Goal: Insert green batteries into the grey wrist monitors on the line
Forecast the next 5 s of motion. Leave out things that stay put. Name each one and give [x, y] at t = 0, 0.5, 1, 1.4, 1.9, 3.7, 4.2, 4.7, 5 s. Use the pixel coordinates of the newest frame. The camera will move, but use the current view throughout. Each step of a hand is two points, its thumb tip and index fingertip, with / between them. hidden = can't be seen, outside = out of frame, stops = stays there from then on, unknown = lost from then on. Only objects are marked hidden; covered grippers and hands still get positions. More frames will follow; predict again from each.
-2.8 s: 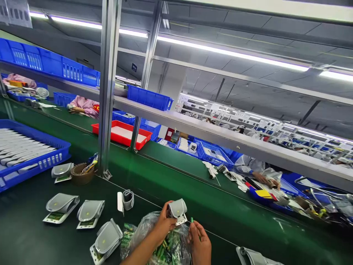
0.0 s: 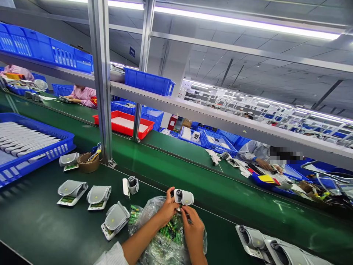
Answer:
grey wrist monitor: [252, 240] [252, 240] [252, 240] [252, 240] [252, 240] [252, 240] [250, 230] [188, 186] [168, 193]
left hand: [180, 206]/[174, 188] [180, 207]/[179, 189] [180, 211]/[181, 191] [180, 207]/[178, 191] [183, 209]/[180, 191] [199, 204]/[197, 200] [248, 242]/[240, 213] [195, 192]/[181, 182] [171, 201]/[162, 186]
right hand: [182, 211]/[181, 209] [187, 209]/[185, 207] [183, 207]/[188, 208] [191, 207]/[187, 207] [188, 207]/[186, 209] unknown

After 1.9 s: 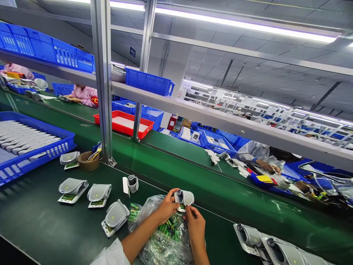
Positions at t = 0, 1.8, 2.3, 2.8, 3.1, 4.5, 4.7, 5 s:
grey wrist monitor: [184, 199] hidden hidden hidden hidden [74, 220] stops
grey wrist monitor: [249, 239] [249, 239] [247, 229] [187, 185] [167, 192] [173, 197] stops
left hand: [182, 207]/[180, 190] [198, 203]/[196, 199] [246, 240]/[238, 212] [194, 191]/[181, 181] [171, 200]/[161, 185] [169, 209]/[169, 192] stops

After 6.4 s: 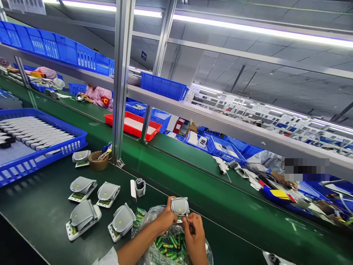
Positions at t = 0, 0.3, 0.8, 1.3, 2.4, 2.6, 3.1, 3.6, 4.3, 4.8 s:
grey wrist monitor: [180, 208] [183, 209] [182, 206] [185, 208] [185, 207] [185, 207] [186, 209] [186, 208] [183, 207] [187, 206]
left hand: [178, 220]/[178, 202] [182, 219]/[179, 200] [185, 214]/[175, 197] [185, 219]/[180, 201] [185, 217]/[181, 200] stops
right hand: [185, 219]/[184, 225] [191, 223]/[186, 221] [193, 218]/[196, 214] [189, 222]/[192, 223] [185, 224]/[183, 217] [187, 223]/[185, 219] [190, 222]/[189, 219] [188, 220]/[188, 213] [188, 217]/[188, 217] [191, 217]/[189, 215]

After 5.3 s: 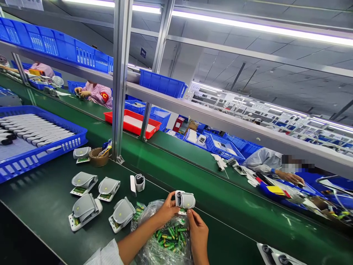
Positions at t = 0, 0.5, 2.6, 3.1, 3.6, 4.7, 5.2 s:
grey wrist monitor: [185, 201] [186, 203] hidden [165, 190] stops
grey wrist monitor: hidden hidden outside outside [184, 187] [183, 203] [182, 201]
green battery: hidden hidden hidden [195, 204] hidden [181, 212] [181, 210]

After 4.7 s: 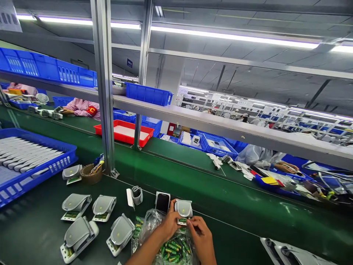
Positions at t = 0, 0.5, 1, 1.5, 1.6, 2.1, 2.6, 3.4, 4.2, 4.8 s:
grey wrist monitor: [184, 211] [183, 209] [184, 206] [186, 209] [187, 209] [187, 210] [186, 209] [192, 215] [190, 213] [210, 214]
left hand: [180, 218]/[179, 202] [180, 218]/[177, 199] [182, 217]/[176, 196] [183, 223]/[182, 202] [184, 224]/[182, 202] [182, 222]/[181, 202] [182, 221]/[181, 202] [184, 225]/[185, 207] [189, 215]/[182, 206] [175, 258]/[182, 243]
right hand: [188, 220]/[188, 228] [183, 237]/[185, 240] [194, 218]/[194, 217] [191, 219]/[190, 217] [192, 218]/[191, 218] [187, 220]/[190, 219] [188, 220]/[187, 218] [189, 221]/[194, 215] [192, 220]/[193, 214] [207, 214]/[212, 213]

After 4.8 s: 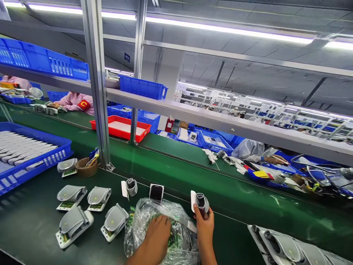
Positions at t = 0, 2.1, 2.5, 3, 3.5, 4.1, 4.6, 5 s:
grey wrist monitor: hidden [196, 197] [171, 196] [175, 202] [174, 202] stops
green battery: hidden hidden hidden [184, 208] [175, 214] hidden hidden hidden
left hand: [166, 243]/[173, 230] [198, 206]/[184, 187] [178, 203]/[165, 189] [173, 215]/[171, 194] [170, 214]/[172, 195] [173, 210]/[167, 189] [171, 209]/[167, 190] [170, 210]/[169, 193]

